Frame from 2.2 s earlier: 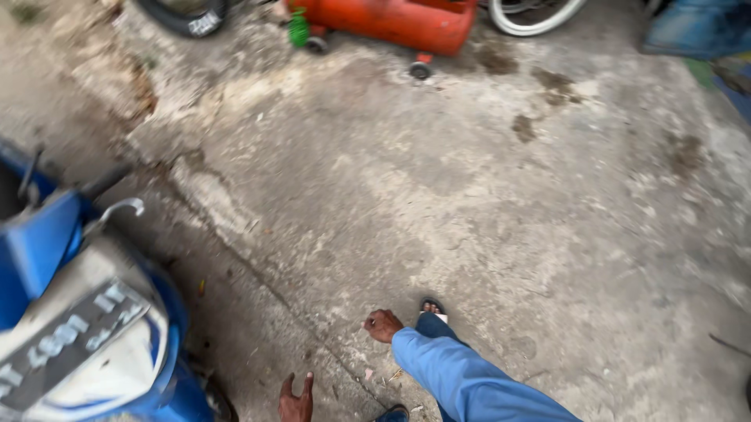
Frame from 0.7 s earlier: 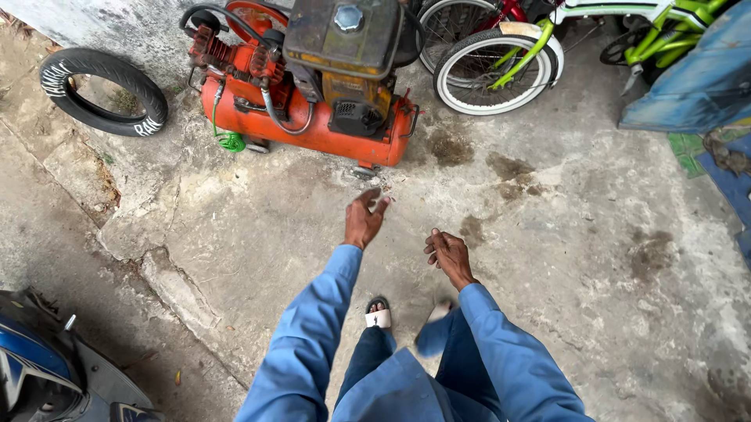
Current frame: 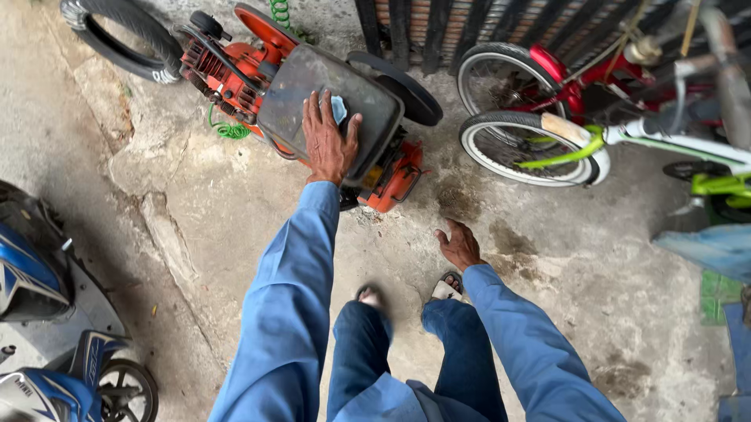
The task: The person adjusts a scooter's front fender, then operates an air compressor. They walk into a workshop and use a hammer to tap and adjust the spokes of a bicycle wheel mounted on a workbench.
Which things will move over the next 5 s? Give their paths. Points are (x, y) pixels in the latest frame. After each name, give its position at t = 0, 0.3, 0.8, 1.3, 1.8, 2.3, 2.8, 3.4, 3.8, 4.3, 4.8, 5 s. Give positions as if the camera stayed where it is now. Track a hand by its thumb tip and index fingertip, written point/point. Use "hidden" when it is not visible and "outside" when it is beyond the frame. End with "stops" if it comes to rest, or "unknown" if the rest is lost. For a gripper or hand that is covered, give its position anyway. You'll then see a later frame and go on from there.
red-handled pliers: hidden hidden hidden hidden (429, 203) (427, 98) (355, 57) (346, 74) (347, 73) (346, 78) stops
left hand: (358, 115)/(324, 88) (354, 89)/(322, 67) (353, 110)/(325, 87) (351, 115)/(324, 94) (350, 112)/(323, 90) (356, 115)/(332, 100) (346, 82)/(295, 74) (333, 92)/(315, 102) (323, 92)/(312, 96) (324, 87)/(311, 90) (322, 78)/(312, 82) (324, 76)/(311, 79)
right hand: (433, 228)/(444, 214) (428, 189)/(432, 171) (396, 171)/(395, 153) (392, 165)/(392, 158) (423, 180)/(407, 193) (420, 100)/(415, 104) (369, 52)/(366, 47) (354, 61)/(351, 58) (352, 63)/(347, 62) (350, 68)/(346, 69) (352, 72)/(351, 71) (352, 71)/(352, 70)

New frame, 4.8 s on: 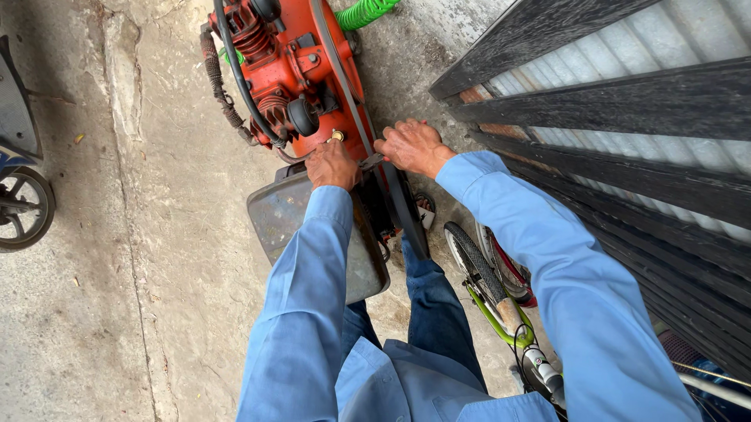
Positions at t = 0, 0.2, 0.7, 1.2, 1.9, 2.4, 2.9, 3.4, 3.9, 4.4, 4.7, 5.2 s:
left hand: (350, 155)/(338, 144) (353, 154)/(339, 142) (352, 155)/(342, 143) (353, 159)/(342, 146) (355, 162)/(345, 151) (355, 160)/(345, 151) (358, 155)/(339, 148) (339, 141)/(335, 150) (356, 176)/(339, 171) (358, 162)/(345, 152) (357, 160)/(346, 149) (364, 169)/(342, 141)
right hand: (387, 153)/(388, 147) (389, 153)/(390, 148) (391, 157)/(394, 152) (389, 162)/(400, 156) (393, 166)/(404, 161) (392, 171)/(404, 162) (395, 157)/(399, 148) (406, 158)/(408, 153) (398, 157)/(396, 154) (393, 163)/(396, 157) (389, 171)/(400, 163) (405, 154)/(402, 145)

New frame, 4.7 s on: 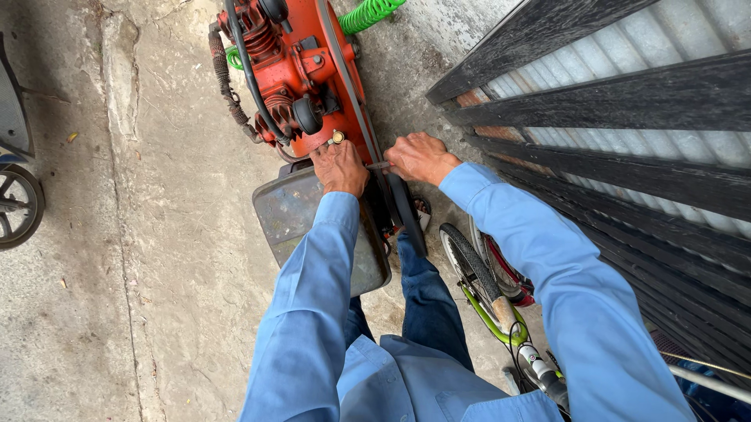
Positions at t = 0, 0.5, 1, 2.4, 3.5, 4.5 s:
red-handled pliers: (383, 165) (389, 155) (416, 161) hidden hidden hidden
left hand: (359, 161)/(348, 150) (366, 170)/(344, 142) (355, 201)/(326, 166) (361, 248)/(333, 215) (367, 246)/(329, 208) (366, 247)/(331, 209)
right hand: (389, 172)/(400, 165) (405, 155)/(402, 147) (406, 172)/(422, 172) (350, 242)/(350, 223) (370, 247)/(372, 227) (357, 246)/(365, 232)

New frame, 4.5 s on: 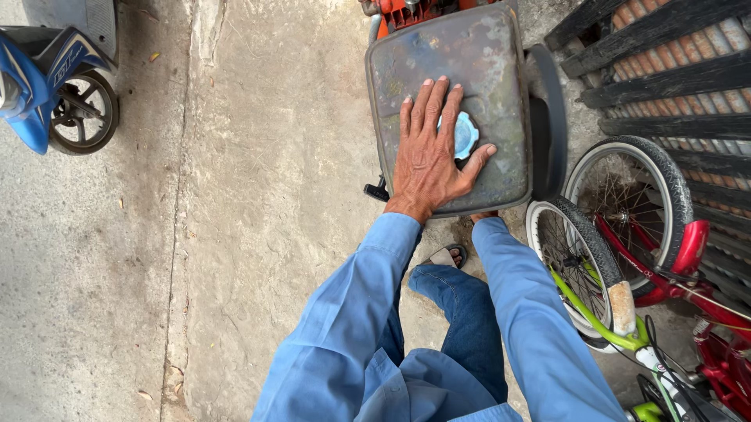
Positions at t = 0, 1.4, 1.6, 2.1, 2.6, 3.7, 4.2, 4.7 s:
left hand: (494, 148)/(458, 87) (485, 260)/(485, 213) (518, 317)/(527, 281) outside outside outside outside outside
right hand: (445, 184)/(456, 171) (491, 253)/(489, 246) (508, 308)/(515, 267) outside outside outside outside outside

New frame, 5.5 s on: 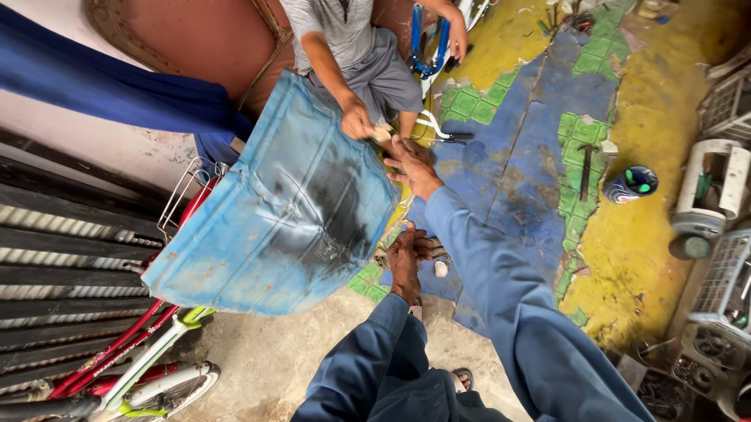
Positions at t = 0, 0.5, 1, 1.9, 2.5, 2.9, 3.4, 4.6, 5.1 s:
folded banknotes: (381, 134) (407, 136) (486, 155) outside outside hidden hidden hidden hidden
left hand: (409, 227)/(424, 236) (393, 176)/(407, 184) (475, 167)/(476, 166) (701, 162)/(709, 162) outside outside outside outside outside
right hand: (395, 138)/(393, 141) (406, 137)/(405, 143) (485, 154)/(488, 158) (732, 75)/(727, 76) outside outside outside outside outside

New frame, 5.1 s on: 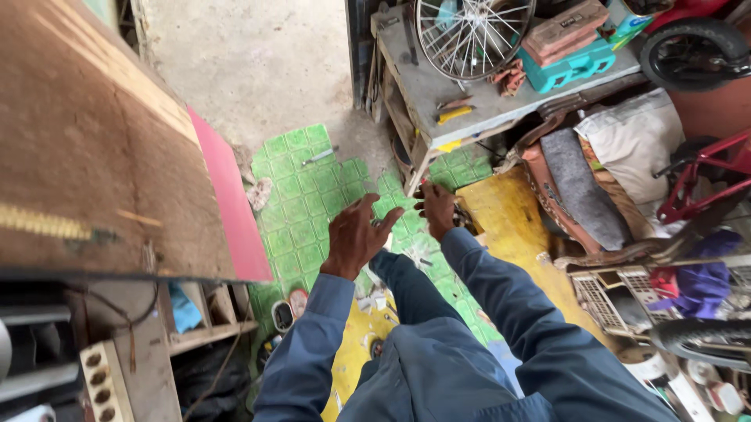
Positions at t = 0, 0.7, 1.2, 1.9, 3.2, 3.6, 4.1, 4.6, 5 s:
spoked bicycle wheel without tire: (474, 21) (474, 21) (474, 21) (483, 22) (496, 29) (494, 32) (491, 34) stops
left hand: (401, 212)/(377, 200) outside outside outside (506, 0)/outside (499, 7)/outside (495, 9)/outside (492, 13)/outside (490, 15)/outside
right hand: (424, 180)/(417, 185) (459, 106)/(458, 111) (464, 113)/(467, 120) (457, 128)/(458, 134) (449, 111)/(459, 103) (449, 115)/(457, 108) stops

